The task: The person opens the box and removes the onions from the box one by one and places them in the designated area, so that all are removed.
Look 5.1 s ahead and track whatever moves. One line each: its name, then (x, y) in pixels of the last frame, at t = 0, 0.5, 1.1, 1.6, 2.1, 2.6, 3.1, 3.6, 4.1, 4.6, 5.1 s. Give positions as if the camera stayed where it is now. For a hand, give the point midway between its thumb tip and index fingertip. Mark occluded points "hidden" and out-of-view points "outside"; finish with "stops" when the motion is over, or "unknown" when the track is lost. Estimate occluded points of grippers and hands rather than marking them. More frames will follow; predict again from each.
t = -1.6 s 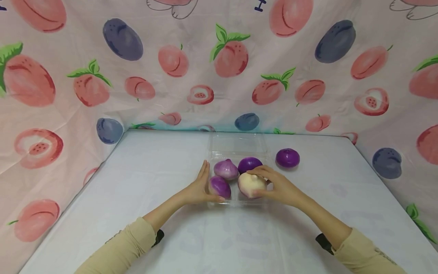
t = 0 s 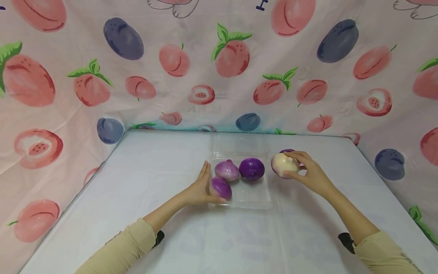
pale cream onion: (285, 165) (300, 163) (310, 166) (313, 165) (314, 160) (311, 158) stops
right hand: (285, 164) (300, 161) (309, 164) (313, 161) (314, 156) (311, 154) (310, 153) (311, 154) (313, 152) (311, 150) (298, 149)

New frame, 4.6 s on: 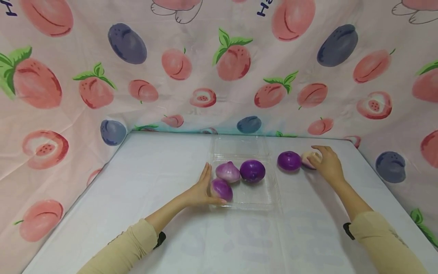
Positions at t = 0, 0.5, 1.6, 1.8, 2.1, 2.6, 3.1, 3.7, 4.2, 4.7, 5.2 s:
large dark purple onion: (253, 171) (253, 171) (253, 171) (253, 171) (253, 171) (253, 171) (252, 171) (253, 171) (256, 171) (260, 172) (265, 173)
right hand: (311, 152) (298, 152) (269, 165) (265, 169) (258, 172) (251, 175) (250, 176) (252, 174) (255, 173) (259, 172) (266, 171)

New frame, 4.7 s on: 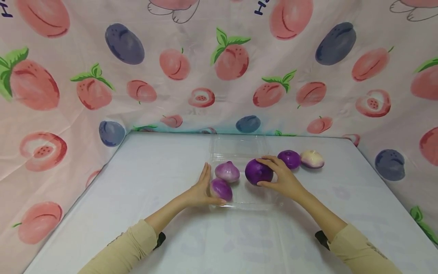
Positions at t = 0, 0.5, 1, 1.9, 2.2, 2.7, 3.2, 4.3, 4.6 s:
large dark purple onion: (259, 172) (264, 172) (279, 172) (308, 170) (318, 171) (331, 165) (337, 157) (336, 162) (336, 161)
right hand: (258, 172) (265, 171) (281, 170) (310, 168) (320, 168) (335, 161) (341, 152) stops

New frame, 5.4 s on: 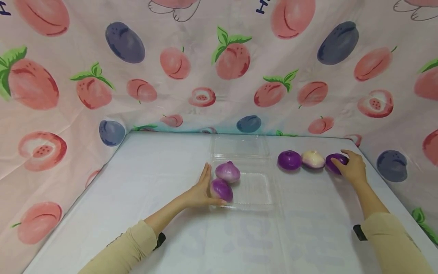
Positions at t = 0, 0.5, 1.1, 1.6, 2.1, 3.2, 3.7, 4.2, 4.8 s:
right hand: (338, 154) (327, 154) (303, 153) (279, 158) (254, 164) (231, 167) (229, 168) (228, 167) (232, 166)

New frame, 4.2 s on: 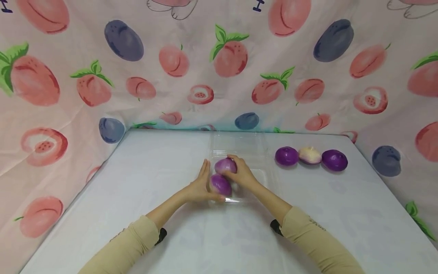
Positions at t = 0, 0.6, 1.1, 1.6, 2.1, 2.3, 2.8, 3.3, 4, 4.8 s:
light purple onion with pointed top: (227, 167) (227, 165) (237, 167) (247, 166) (255, 167) (259, 166) (273, 165) (287, 170) (293, 172) (292, 178)
right hand: (226, 163) (230, 162) (238, 166) (249, 165) (259, 165) (261, 165) (275, 165) (289, 169) (294, 173) (294, 179)

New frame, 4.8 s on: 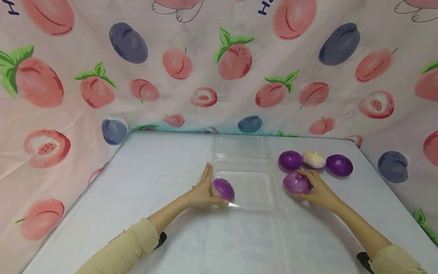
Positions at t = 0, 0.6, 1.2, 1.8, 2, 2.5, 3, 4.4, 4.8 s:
right hand: (298, 183) (298, 183) (298, 180) (294, 175) (290, 175) (277, 176) (261, 179) (222, 185) (219, 185)

